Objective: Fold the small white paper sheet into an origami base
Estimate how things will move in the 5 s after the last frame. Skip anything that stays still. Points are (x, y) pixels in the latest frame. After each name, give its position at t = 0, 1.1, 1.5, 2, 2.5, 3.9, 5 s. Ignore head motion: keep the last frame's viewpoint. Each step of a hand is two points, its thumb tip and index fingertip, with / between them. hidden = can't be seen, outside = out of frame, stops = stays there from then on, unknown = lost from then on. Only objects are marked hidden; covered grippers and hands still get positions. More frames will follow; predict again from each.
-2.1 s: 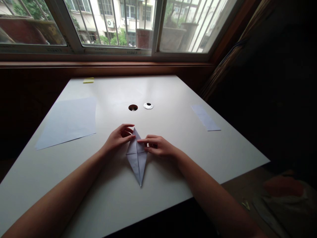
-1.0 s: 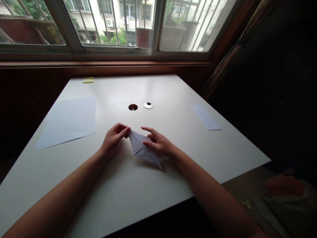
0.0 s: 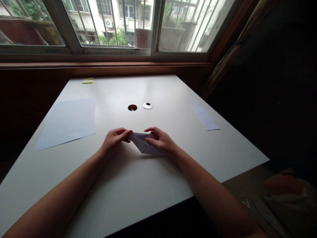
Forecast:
folded white origami paper: (146, 143) (144, 137) (143, 136) (142, 135) (142, 133) (142, 138) (138, 132)
left hand: (132, 132)/(132, 135) (141, 142)/(140, 145) (137, 136)/(137, 140) (137, 135)/(137, 137) (135, 134)/(134, 125) (137, 145)/(142, 135) (132, 138)/(136, 128)
right hand: (147, 141)/(145, 132) (149, 137)/(149, 132) (146, 139)/(149, 139) (147, 137)/(149, 138) (150, 134)/(148, 128) (148, 137)/(145, 130) (150, 135)/(146, 130)

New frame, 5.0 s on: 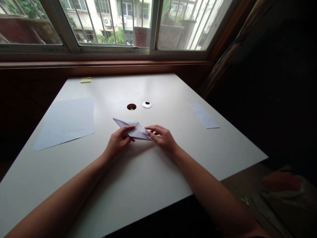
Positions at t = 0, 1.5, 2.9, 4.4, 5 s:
folded white origami paper: (137, 131) (134, 129) (142, 135) stops
left hand: (131, 137)/(135, 127) (133, 136)/(130, 119) (142, 147)/(141, 142) (138, 144)/(138, 141) (137, 142)/(136, 143)
right hand: (150, 134)/(145, 129) (151, 135)/(149, 126) (149, 138)/(144, 135) (149, 141)/(145, 137) (150, 138)/(146, 138)

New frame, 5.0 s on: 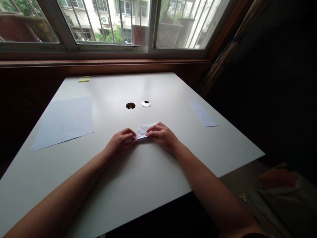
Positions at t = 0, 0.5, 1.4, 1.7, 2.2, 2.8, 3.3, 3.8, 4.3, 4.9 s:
left hand: (136, 141)/(135, 142) (136, 143)/(136, 145) (138, 145)/(138, 145) (137, 142)/(138, 143) (139, 143)/(138, 143) (139, 145)/(139, 146) (139, 150)/(140, 151) (139, 150)/(146, 145) (140, 151)/(148, 148) (135, 137)/(133, 127)
right hand: (149, 136)/(145, 136) (148, 137)/(147, 139) (149, 140)/(148, 139) (148, 140)/(147, 141) (146, 140)/(146, 141) (148, 138)/(148, 140) (148, 141)/(149, 141) (150, 141)/(147, 143) (154, 131)/(153, 126) (149, 135)/(150, 124)

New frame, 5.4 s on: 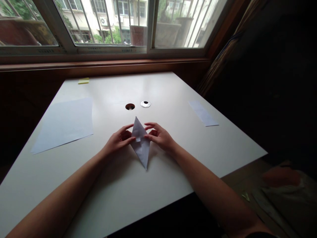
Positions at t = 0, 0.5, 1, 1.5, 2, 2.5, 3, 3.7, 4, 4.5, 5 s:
folded white origami paper: (141, 141) (140, 146) (140, 147) (141, 147) (140, 147) (141, 147) (144, 141) (147, 127) (146, 128) (142, 134) (142, 134)
left hand: (135, 138)/(135, 125) (130, 132)/(129, 119) (131, 134)/(132, 125) (129, 130)/(129, 129) (130, 131)/(130, 128) (128, 131)/(128, 129) (131, 134)/(131, 130) (132, 136)/(130, 126) (133, 133)/(133, 128) (131, 134)/(135, 129) (131, 133)/(128, 121)
right hand: (146, 137)/(145, 126) (145, 139)/(139, 132) (146, 139)/(138, 132) (146, 138)/(138, 133) (146, 139)/(137, 132) (145, 139)/(139, 132) (148, 136)/(145, 136) (151, 135)/(147, 135) (151, 135)/(146, 134) (143, 143)/(141, 129) (145, 143)/(140, 126)

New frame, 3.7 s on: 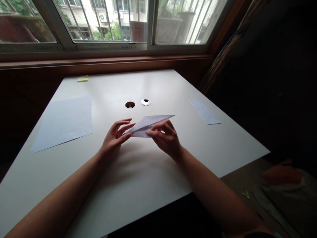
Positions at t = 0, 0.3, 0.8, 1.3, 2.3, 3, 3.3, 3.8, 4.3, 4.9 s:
folded white origami paper: (147, 126) (146, 126) (143, 132) (142, 133) (142, 134) (144, 136) (145, 136) (142, 133) (142, 135) (140, 132)
left hand: (132, 135)/(130, 125) (133, 132)/(133, 126) (131, 133)/(135, 127) (131, 131)/(128, 120) (130, 131)/(130, 129) (131, 132)/(131, 127) (132, 132)/(132, 130) (129, 129)/(128, 128) (131, 131)/(130, 130) (134, 136)/(137, 133)
right hand: (152, 134)/(147, 134) (151, 134)/(146, 133) (143, 142)/(141, 128) (145, 142)/(140, 125) (145, 142)/(139, 127) (148, 130)/(147, 129) (148, 130)/(148, 131) (150, 130)/(148, 125) (150, 130)/(149, 131) (147, 136)/(144, 134)

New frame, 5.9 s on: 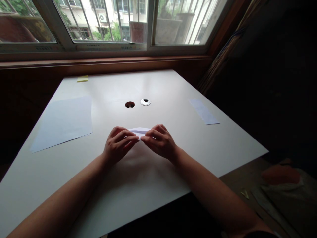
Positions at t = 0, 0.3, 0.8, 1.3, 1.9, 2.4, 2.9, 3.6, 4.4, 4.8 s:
folded white origami paper: (140, 133) (139, 133) (137, 129) (133, 125) (139, 133) (140, 129) (141, 126) (140, 125) (137, 124) (136, 122)
left hand: (135, 141)/(139, 138) (135, 142)/(139, 140) (132, 139)/(135, 137) (129, 135)/(131, 134) (133, 140)/(137, 136) (130, 135)/(134, 132) (127, 130)/(129, 126) (125, 131)/(128, 128) (120, 124)/(121, 125) (120, 121)/(121, 123)
right hand: (145, 141)/(140, 140) (145, 141)/(141, 140) (152, 134)/(149, 135) (163, 123)/(162, 125) (148, 136)/(144, 135) (152, 130)/(149, 129) (157, 125)/(155, 125) (155, 125)/(153, 125) (151, 123)/(149, 122) (147, 118)/(146, 119)

